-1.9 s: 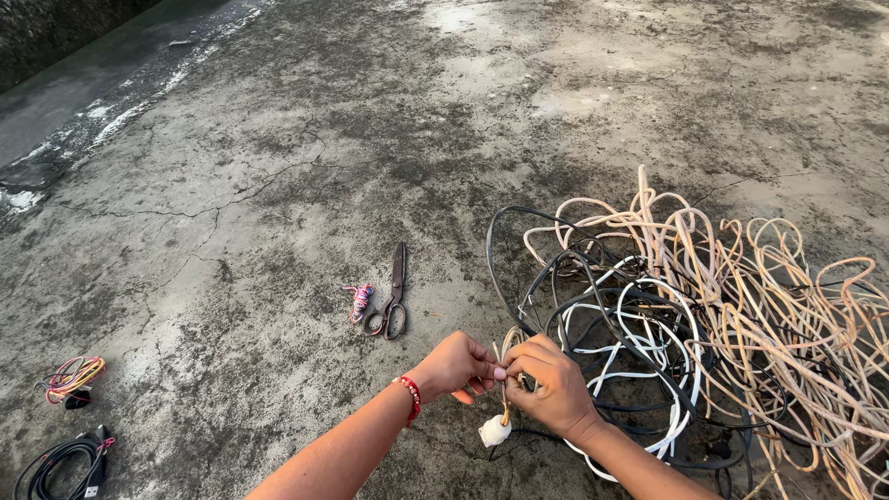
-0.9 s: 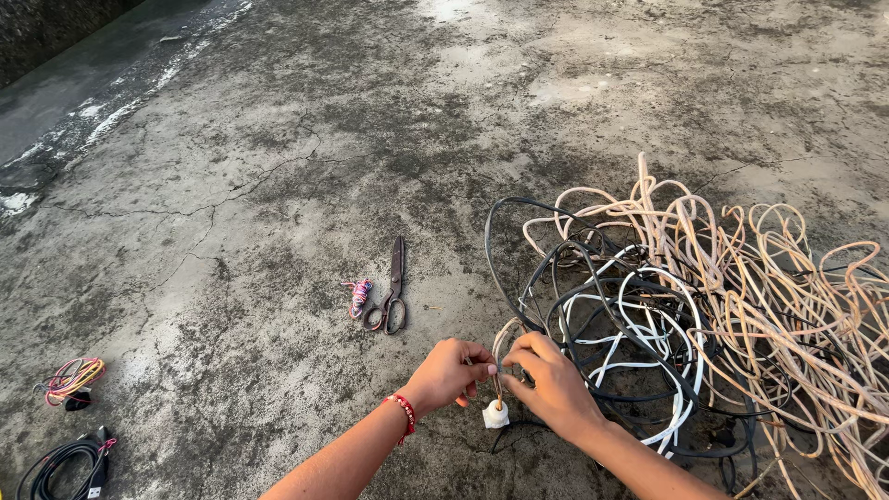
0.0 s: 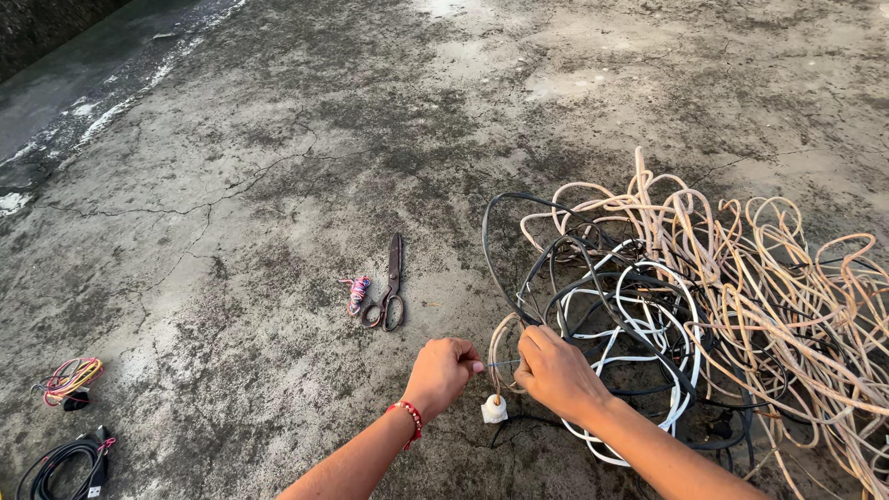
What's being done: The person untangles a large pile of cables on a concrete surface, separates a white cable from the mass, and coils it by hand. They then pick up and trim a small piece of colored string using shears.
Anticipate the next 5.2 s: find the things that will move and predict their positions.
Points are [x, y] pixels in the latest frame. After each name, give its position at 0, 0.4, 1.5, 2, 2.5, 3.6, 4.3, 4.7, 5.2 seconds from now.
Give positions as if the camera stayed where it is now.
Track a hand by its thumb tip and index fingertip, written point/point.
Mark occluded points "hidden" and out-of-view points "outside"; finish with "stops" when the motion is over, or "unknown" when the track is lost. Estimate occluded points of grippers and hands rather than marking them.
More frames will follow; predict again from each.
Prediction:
left hand: [479, 366]/[475, 365] [488, 362]/[488, 372] [491, 358]/[497, 362] [493, 361]/[494, 370] [492, 371]/[490, 362] [496, 367]/[493, 368] [483, 369]/[480, 371] [488, 365]/[484, 359] [480, 362]/[484, 360]
right hand: [523, 368]/[532, 359] [524, 383]/[531, 376] [502, 366]/[501, 354] [505, 371]/[506, 362] [504, 371]/[502, 356] [509, 373]/[515, 365] [520, 372]/[527, 366] [515, 375]/[523, 370] [519, 363]/[520, 349]

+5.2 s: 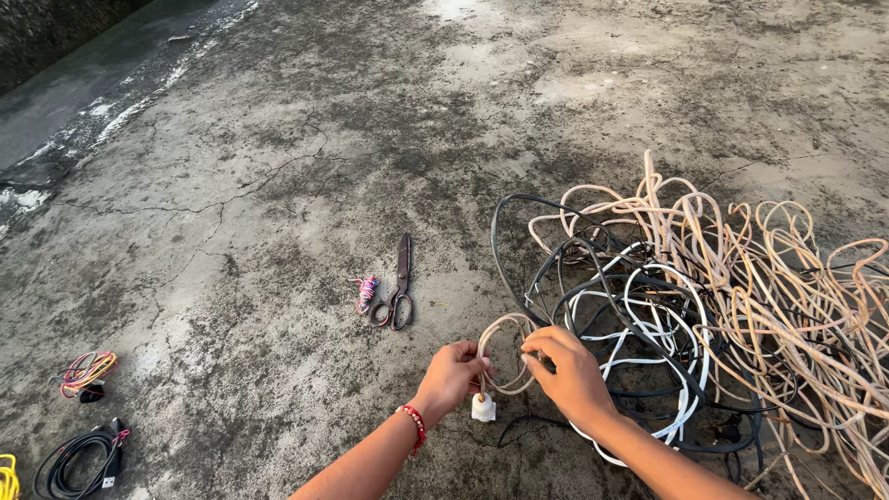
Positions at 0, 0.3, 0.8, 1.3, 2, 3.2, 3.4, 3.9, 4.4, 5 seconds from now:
coiled beige cord with white socket: [506, 360] [478, 358] [419, 350] [368, 354] [265, 435] outside outside outside outside outside
left hand: [485, 360]/[489, 359] [451, 348]/[462, 349] [391, 340]/[405, 328] [336, 331]/[362, 339] [244, 418]/[263, 416] outside outside outside outside outside
right hand: [525, 362]/[526, 348] [503, 349]/[511, 320] [449, 346]/[429, 357] [407, 347]/[391, 361] [297, 432]/[286, 407] outside outside outside outside outside

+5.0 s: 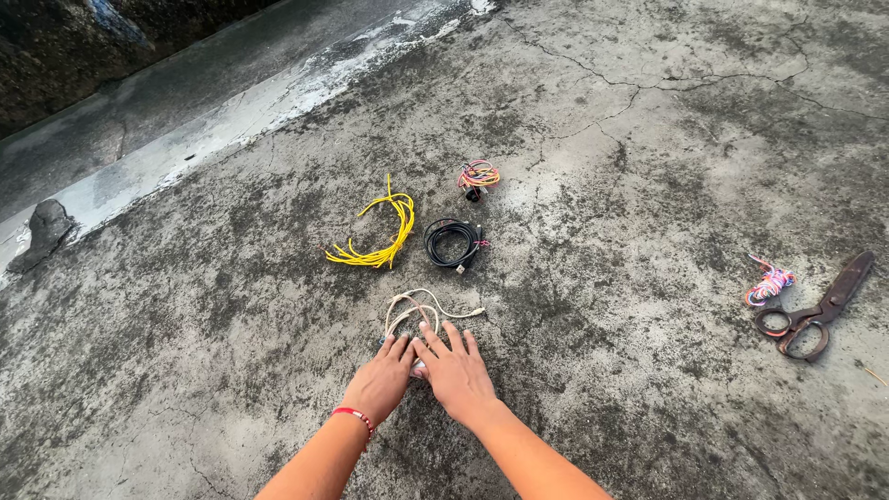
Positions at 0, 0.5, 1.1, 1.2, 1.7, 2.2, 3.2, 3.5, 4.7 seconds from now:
coiled beige cord with white socket: [411, 331] [414, 329] [421, 320] [426, 320] [425, 348] [425, 348] hidden hidden hidden
left hand: [400, 370]/[409, 342] [395, 377]/[409, 335] [418, 383]/[417, 321] [424, 379]/[421, 318] [516, 364]/[518, 317] [640, 380]/[652, 336] outside outside outside
right hand: [420, 371]/[418, 340] [419, 377]/[425, 333] [423, 387]/[428, 322] [429, 388]/[434, 321] [516, 368]/[536, 316] [641, 385]/[670, 336] outside outside outside

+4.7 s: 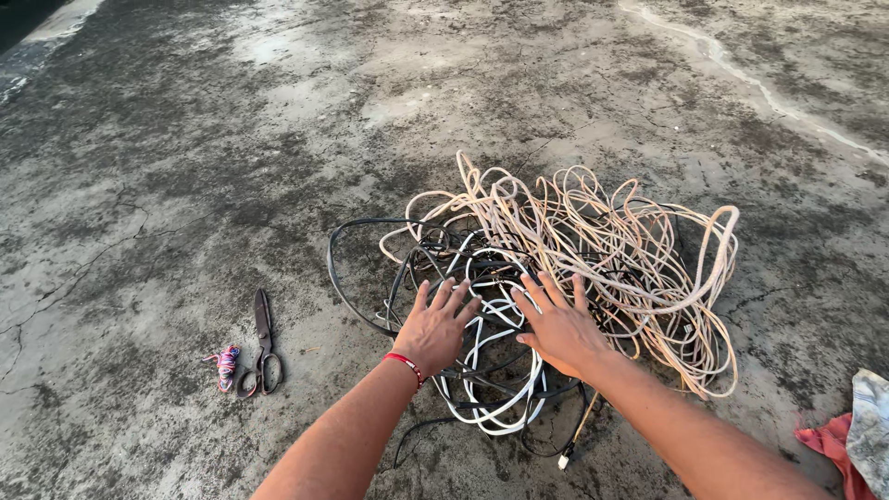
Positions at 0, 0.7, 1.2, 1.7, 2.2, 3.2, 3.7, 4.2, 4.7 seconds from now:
thick white cable: [489, 337] [489, 337] [489, 337] [488, 334] [487, 332] [515, 279] [516, 296] [503, 270] [504, 272]
left hand: [457, 337]/[476, 297] [426, 335]/[453, 312] [428, 309]/[443, 292] [446, 341]/[452, 325] [435, 352]/[448, 332] [430, 347]/[442, 323] [467, 217]/[461, 228] [466, 136]/[472, 150] [477, 88]/[484, 103]
right hand: [518, 336]/[514, 289] [601, 350]/[542, 322] [586, 340]/[563, 315] [506, 333]/[503, 308] [504, 305]/[501, 311] [566, 127]/[547, 139] [539, 181]/[541, 196] [544, 193]/[541, 178] [481, 301]/[485, 308]

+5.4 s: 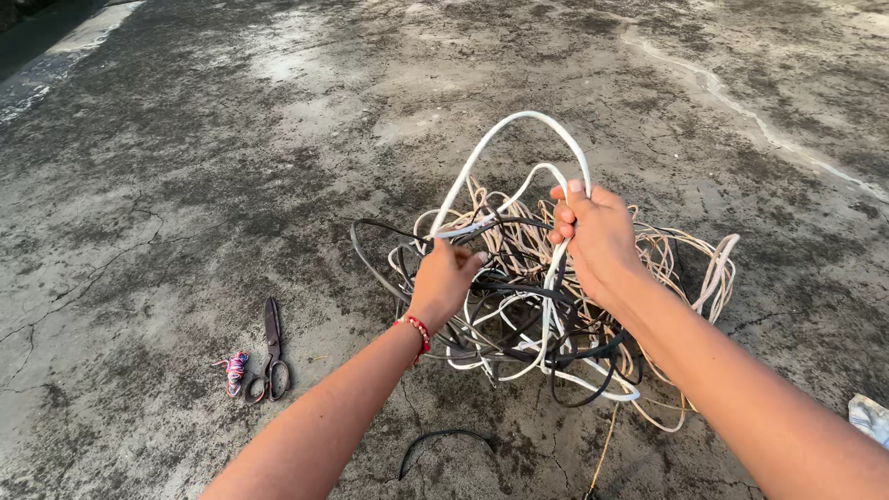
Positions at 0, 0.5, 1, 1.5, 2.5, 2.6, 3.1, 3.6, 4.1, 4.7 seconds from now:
thick white cable: [542, 264] [560, 261] [554, 286] [543, 293] [514, 305] [512, 305] [501, 319] [496, 318] [495, 284] [487, 282]
tangled black cable: [486, 299] [477, 314] [468, 328] [473, 330] [459, 332] [459, 332] [471, 332] [488, 339] [491, 357] [486, 352]
left hand: [483, 253]/[462, 257] [486, 332]/[478, 327] [542, 350]/[529, 321] [540, 330]/[537, 336] [528, 303]/[524, 339] [522, 299]/[521, 336] [504, 282]/[508, 314] [485, 251]/[493, 281] [436, 118]/[454, 151] [481, 159]/[494, 178]
right hand: [574, 183]/[557, 198] [625, 115]/[605, 128] [570, 178]/[553, 180] [544, 204]/[529, 194] [522, 283]/[521, 274] [525, 289]/[519, 274] [527, 368]/[521, 355] [531, 381]/[536, 373] [546, 403]/[553, 397] [539, 246]/[537, 251]

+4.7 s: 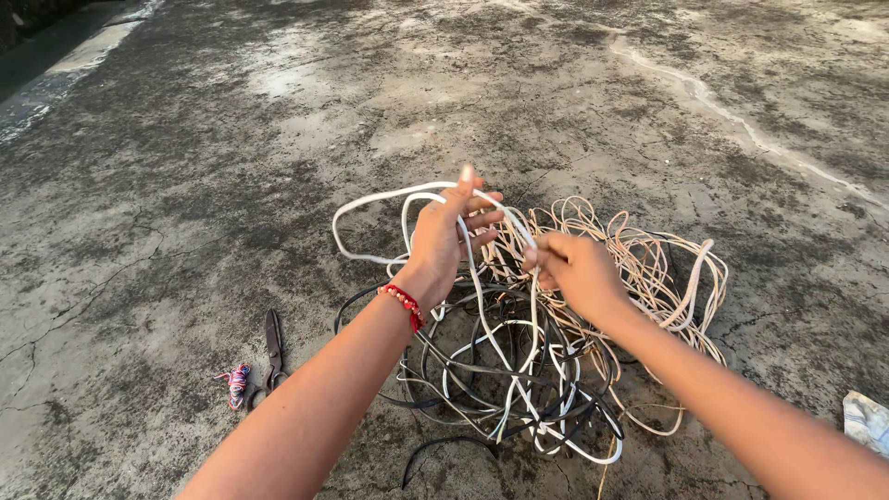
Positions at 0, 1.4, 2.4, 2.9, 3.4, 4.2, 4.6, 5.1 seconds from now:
thick white cable: [479, 292] [481, 283] [500, 292] [494, 307] [488, 314] [475, 299] [478, 271] [467, 280]
left hand: [468, 172]/[483, 190] [482, 175]/[482, 217] [541, 322]/[519, 314] [521, 299]/[511, 313] [488, 242]/[481, 271] [459, 198]/[461, 227] [443, 116]/[458, 137] [454, 166]/[455, 191]
right hand: [529, 254]/[528, 260] [515, 359]/[514, 366] [535, 280]/[527, 282] [523, 314]/[519, 304] [544, 364]/[545, 370] [565, 391]/[576, 386] [551, 358]/[543, 319] [505, 309]/[501, 297]

